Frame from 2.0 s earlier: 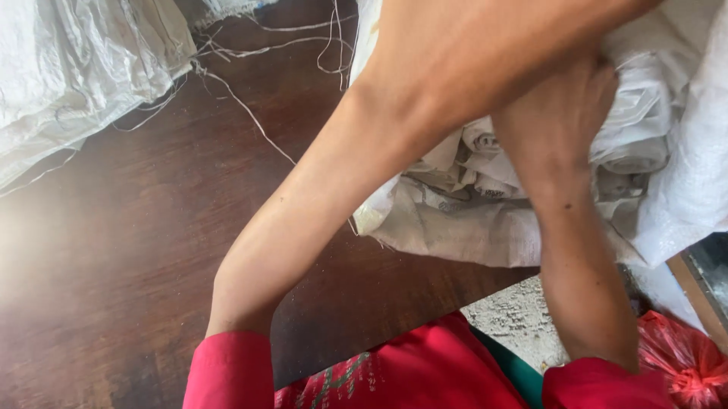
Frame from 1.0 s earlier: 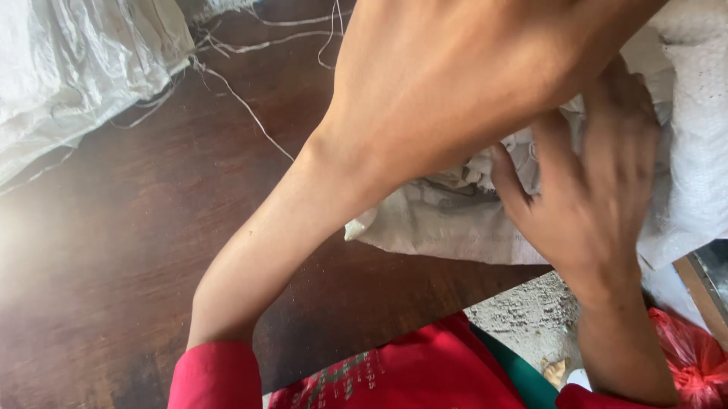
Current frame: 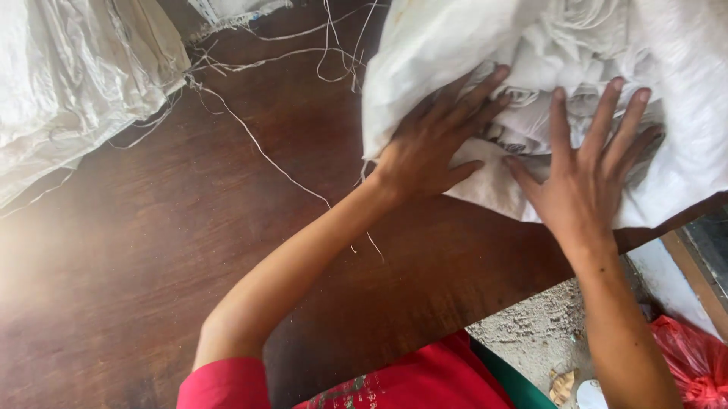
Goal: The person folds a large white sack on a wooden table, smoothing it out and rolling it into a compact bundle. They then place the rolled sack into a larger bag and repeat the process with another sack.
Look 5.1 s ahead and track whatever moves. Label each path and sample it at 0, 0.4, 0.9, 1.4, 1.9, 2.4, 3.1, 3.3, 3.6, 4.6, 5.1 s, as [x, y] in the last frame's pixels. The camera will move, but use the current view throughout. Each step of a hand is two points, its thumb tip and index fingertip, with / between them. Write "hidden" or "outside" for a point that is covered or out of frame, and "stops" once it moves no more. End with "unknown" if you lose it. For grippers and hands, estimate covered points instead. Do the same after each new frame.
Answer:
large white woven bag stuffed with rolled sacks: [552, 68] [567, 55] [573, 54] [594, 58] [580, 41] [502, 52] stops
white sack with black gear logo: [57, 62] [57, 62] [57, 62] [57, 62] [57, 62] [57, 62] [57, 62] [57, 62] outside outside outside
left hand: [481, 172]/[506, 96] [515, 168]/[528, 101] [510, 157]/[508, 121] [514, 112]/[510, 56] [477, 73]/[463, 51] [280, 146]/[280, 122] outside outside outside outside outside
right hand: [503, 175]/[556, 102] [596, 125]/[656, 77] [641, 112]/[682, 99] [629, 110]/[716, 69] [679, 110]/[727, 84] [496, 171]/[506, 147] [111, 221]/[91, 217] [30, 183]/outside [15, 171]/outside [46, 117]/[33, 120] [215, 232]/[192, 231]

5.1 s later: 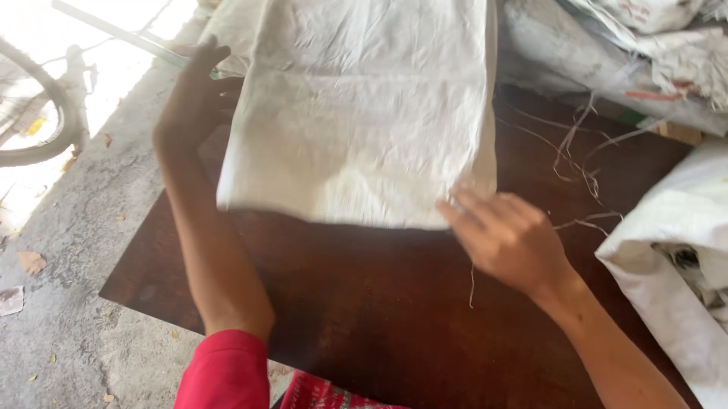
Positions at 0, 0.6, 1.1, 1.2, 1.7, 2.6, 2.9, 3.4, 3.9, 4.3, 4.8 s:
large white woven bag stuffed with rolled sacks: [680, 250] [706, 243] [709, 281] [726, 308] outside outside [719, 256] stops
white sack with black gear logo: [366, 91] [405, 201] [487, 236] [487, 236] [487, 236] [487, 236] [487, 236] [457, 241] [490, 259] [475, 262] [529, 282]
left hand: [207, 40]/[226, 44] [331, 155]/[334, 101] [525, 192]/[564, 132] [608, 310]/[679, 314] [716, 353]/outside [692, 402]/[722, 364] outside/[552, 369] outside/[493, 403] [380, 320]/[390, 310] [265, 289]/[281, 233] [429, 375]/[442, 348]
right hand: [459, 214]/[447, 200] outside outside outside outside outside [581, 361]/[593, 340] [507, 377]/[536, 339] [538, 388]/[539, 368] [565, 406]/[569, 379] [552, 405]/[576, 371]

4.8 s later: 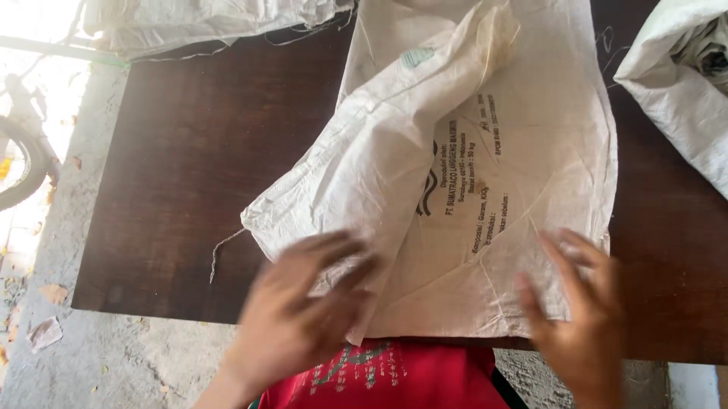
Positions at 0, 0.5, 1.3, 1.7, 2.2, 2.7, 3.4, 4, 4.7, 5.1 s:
white sack with black gear logo: [438, 165] [420, 153] [426, 152] [424, 165] [424, 158] [430, 150] [428, 171] [427, 182] [425, 204] [424, 214]
left hand: [361, 289]/[363, 260] [368, 251]/[362, 199] [366, 238]/[354, 177] [368, 254]/[336, 199] [375, 234]/[354, 175] [403, 222]/[398, 165] [418, 154]/[411, 99] [414, 175]/[403, 121] [424, 174]/[411, 126] [421, 175]/[407, 125]
right hand: [513, 282]/[536, 241] [434, 288]/[440, 231] [458, 264]/[480, 204] [468, 270]/[479, 212] [465, 259]/[482, 201] [439, 253]/[451, 189] [439, 170]/[447, 115] [442, 191]/[454, 139] [434, 173]/[438, 128] [430, 172]/[437, 119]

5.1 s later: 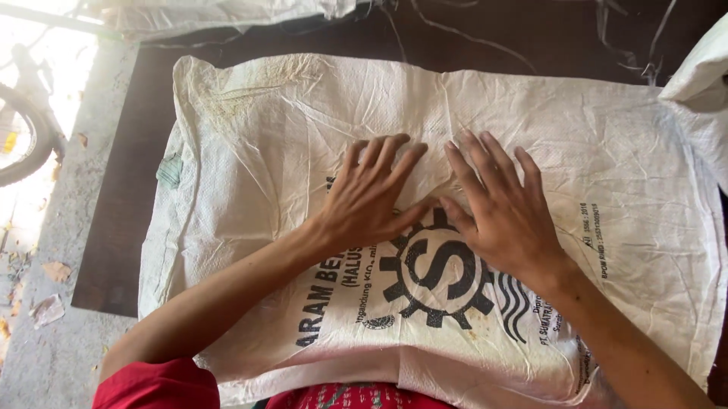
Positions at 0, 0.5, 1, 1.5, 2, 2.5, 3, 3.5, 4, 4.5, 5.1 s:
white sack with black gear logo: [432, 244] [433, 235] [438, 227] [438, 228] [440, 208] [438, 215] [445, 189] [441, 189] [442, 186] [438, 163] [438, 171]
left hand: [432, 204]/[421, 144] [397, 153]/[385, 91] [421, 172]/[430, 124] [407, 163]/[422, 121] [418, 136]/[425, 91] [424, 199]/[425, 139] [431, 169]/[434, 110] [421, 242]/[418, 175] [407, 239]/[403, 169] [408, 213]/[405, 148] [398, 292]/[387, 219]
right hand: [442, 202]/[455, 143] [472, 163]/[488, 110] [464, 171]/[475, 122] [471, 172]/[478, 123] [478, 133]/[480, 91] [453, 198]/[468, 145] [463, 168]/[479, 116] [448, 233]/[468, 172] [440, 235]/[461, 171] [447, 207]/[465, 146] [418, 308]/[432, 233]

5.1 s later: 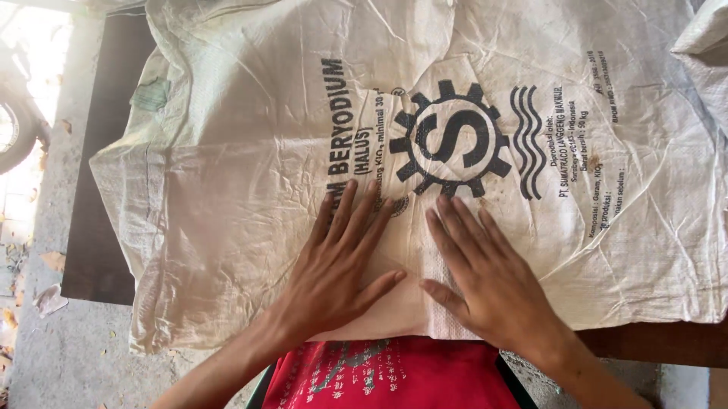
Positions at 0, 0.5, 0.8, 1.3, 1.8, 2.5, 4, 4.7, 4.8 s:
white sack with black gear logo: [438, 142] [423, 142] [399, 147] [379, 140] [402, 141] [418, 151] [378, 173] [458, 167] [453, 168]
left hand: [402, 270]/[387, 195] [373, 267]/[365, 197] [343, 254]/[336, 198] [321, 241]/[304, 192] [434, 333]/[465, 276] [471, 356]/[504, 320] [437, 360]/[463, 308] [410, 251]/[427, 245] [409, 249]/[437, 238]
right hand: [424, 284]/[435, 207] [505, 287]/[520, 242] [624, 291]/[660, 277] [616, 315]/[657, 319] [650, 318]/[670, 323] [565, 320]/[578, 307] [454, 334]/[466, 330] [375, 348]/[370, 340] [385, 362]/[386, 352]

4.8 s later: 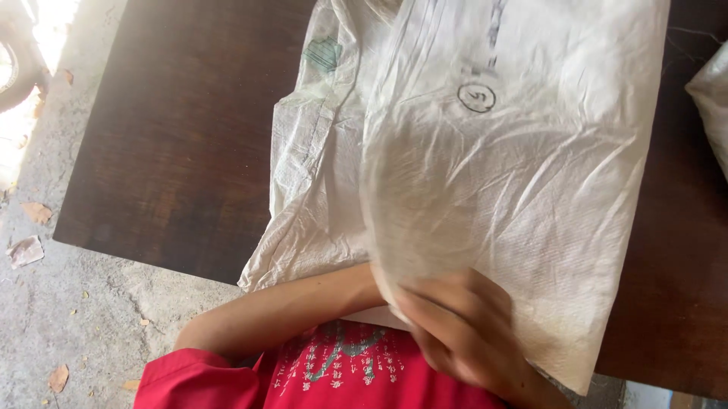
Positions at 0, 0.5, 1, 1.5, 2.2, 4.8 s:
white sack with black gear logo: [483, 153] [467, 139] [467, 131] [467, 137] [484, 138] [519, 143]
left hand: [417, 233]/[445, 227] [415, 250]/[436, 238] [418, 262]/[429, 240] [318, 117]/[335, 129] [381, 68]/[364, 42] unknown
right hand: [400, 318]/[408, 305] [365, 318]/[348, 296] [378, 283]/[373, 272] [370, 311]/[348, 287] [360, 314]/[347, 270] [383, 299]/[376, 283]

